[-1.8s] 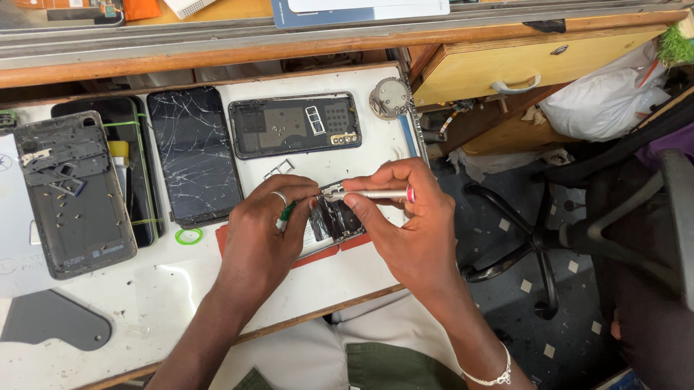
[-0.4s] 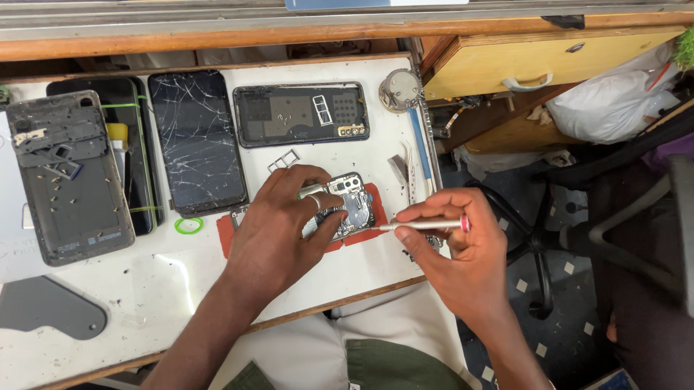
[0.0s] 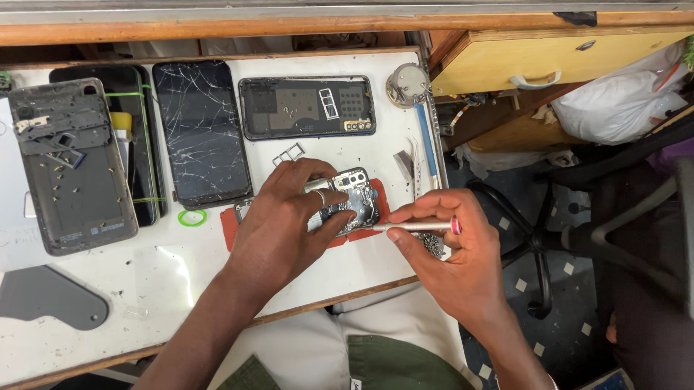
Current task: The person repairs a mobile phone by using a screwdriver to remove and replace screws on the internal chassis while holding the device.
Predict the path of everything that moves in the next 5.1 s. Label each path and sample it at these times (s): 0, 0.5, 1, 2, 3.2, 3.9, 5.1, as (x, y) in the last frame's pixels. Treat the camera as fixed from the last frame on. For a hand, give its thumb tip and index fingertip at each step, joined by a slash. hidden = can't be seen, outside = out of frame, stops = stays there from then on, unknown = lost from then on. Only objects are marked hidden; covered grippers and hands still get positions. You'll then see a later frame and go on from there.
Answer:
silver screwdriver with red cap: (419, 226) (411, 228) hidden hidden hidden (359, 102) (445, 212)
right hand: (396, 233)/(419, 207) (388, 233)/(410, 207) (356, 244)/(355, 217) (350, 254)/(361, 217) (360, 235)/(366, 196) (343, 99)/(358, 95) (448, 207)/(456, 198)

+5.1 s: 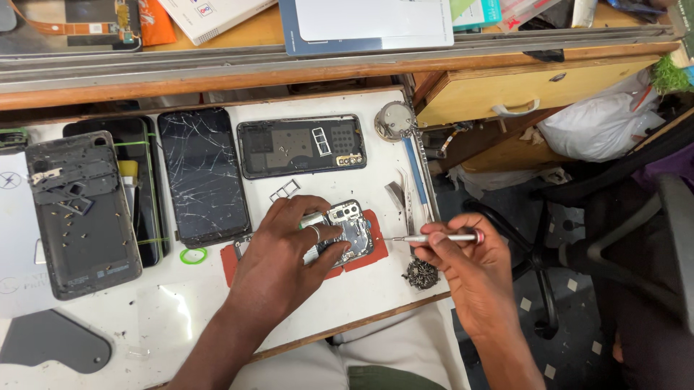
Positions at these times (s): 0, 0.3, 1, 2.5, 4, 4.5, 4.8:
silver screwdriver with red cap: (436, 238) (428, 244) (424, 242) (423, 239) (412, 254) (379, 255) hidden
left hand: (341, 252)/(337, 233) (341, 251)/(338, 234) (340, 252)/(336, 233) (355, 248)/(334, 239) stops
right hand: (439, 234)/(446, 225) (428, 242)/(436, 230) (423, 241)/(434, 227) (422, 238)/(432, 226) (401, 259)/(410, 247) (369, 279)/(380, 245) (369, 264)/(392, 253)

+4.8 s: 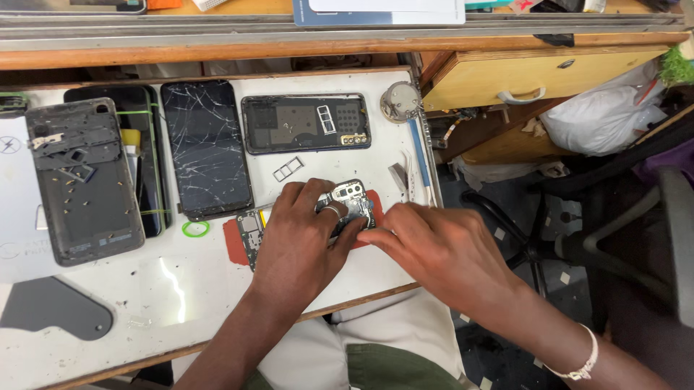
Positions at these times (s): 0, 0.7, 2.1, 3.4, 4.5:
silver screwdriver with red cap: hidden hidden (397, 224) (348, 119) (426, 198)
right hand: (374, 244)/(398, 233) (386, 240)/(399, 230) (385, 239)/(398, 218) (344, 112)/(362, 109) (431, 191)/(439, 184)

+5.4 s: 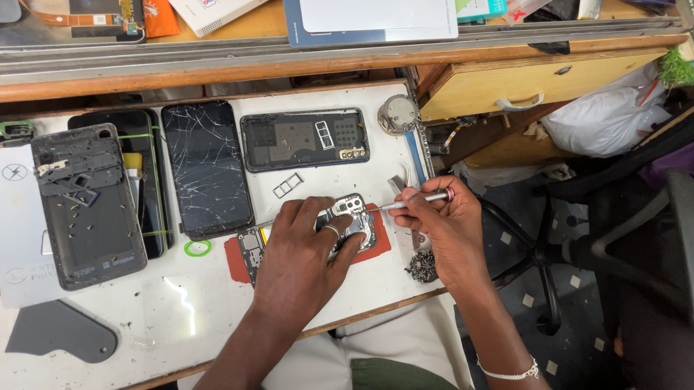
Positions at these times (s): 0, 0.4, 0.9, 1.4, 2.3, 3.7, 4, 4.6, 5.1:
silver screwdriver with red cap: (412, 200) (412, 201) (417, 201) (425, 203) (420, 206) (420, 202) (419, 201) (417, 202) (398, 200)
left hand: (357, 240)/(345, 223) (360, 241)/(354, 219) (361, 242)/(358, 217) (359, 242)/(355, 217) (359, 240)/(350, 220) stops
right hand: (411, 191)/(421, 191) (410, 192)/(421, 190) (415, 191)/(425, 190) (423, 195)/(433, 192) (409, 203)/(427, 194) (412, 191)/(428, 187) (414, 190)/(429, 187) (401, 201)/(421, 189) (369, 216)/(397, 211)

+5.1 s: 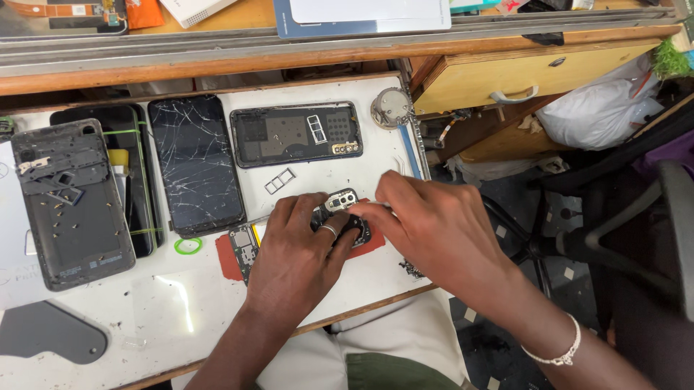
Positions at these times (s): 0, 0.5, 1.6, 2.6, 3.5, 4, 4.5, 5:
silver screwdriver with red cap: (393, 196) (364, 193) hidden (379, 173) (330, 128) (373, 139) (408, 188) (411, 192)
left hand: (352, 236)/(342, 217) (352, 236)/(338, 219) (352, 237)/(340, 219) (352, 236)/(332, 219) (354, 237)/(335, 222) (353, 236)/(334, 223) (354, 236)/(333, 221) (353, 236)/(325, 196)
right hand: (364, 213)/(392, 207) (334, 205)/(359, 169) (359, 208)/(386, 191) (364, 184)/(373, 175) (317, 124)/(335, 119) (368, 133)/(379, 127) (405, 177)/(415, 178) (407, 180)/(416, 184)

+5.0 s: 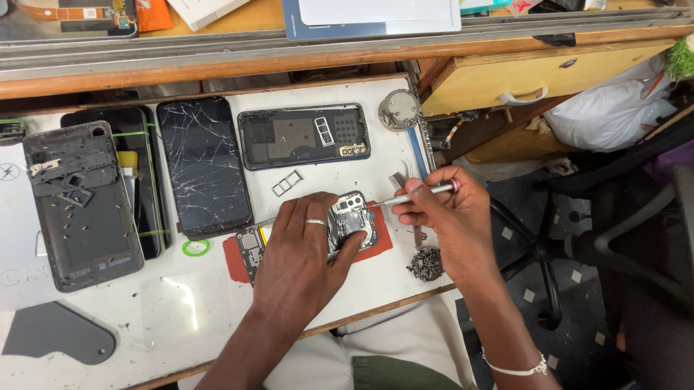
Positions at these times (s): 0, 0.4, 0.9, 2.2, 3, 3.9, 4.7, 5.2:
silver screwdriver with red cap: (418, 194) (433, 209) (432, 212) (421, 234) (393, 218) hidden (401, 222) (404, 162)
left hand: (359, 238)/(331, 198) (353, 234)/(341, 217) stops
right hand: (414, 182)/(423, 186) (430, 200)/(436, 201) (427, 204)/(435, 203) (405, 242)/(413, 228) (381, 233)/(404, 206) (388, 221)/(384, 205) (387, 228)/(410, 216) (393, 163)/(411, 154)

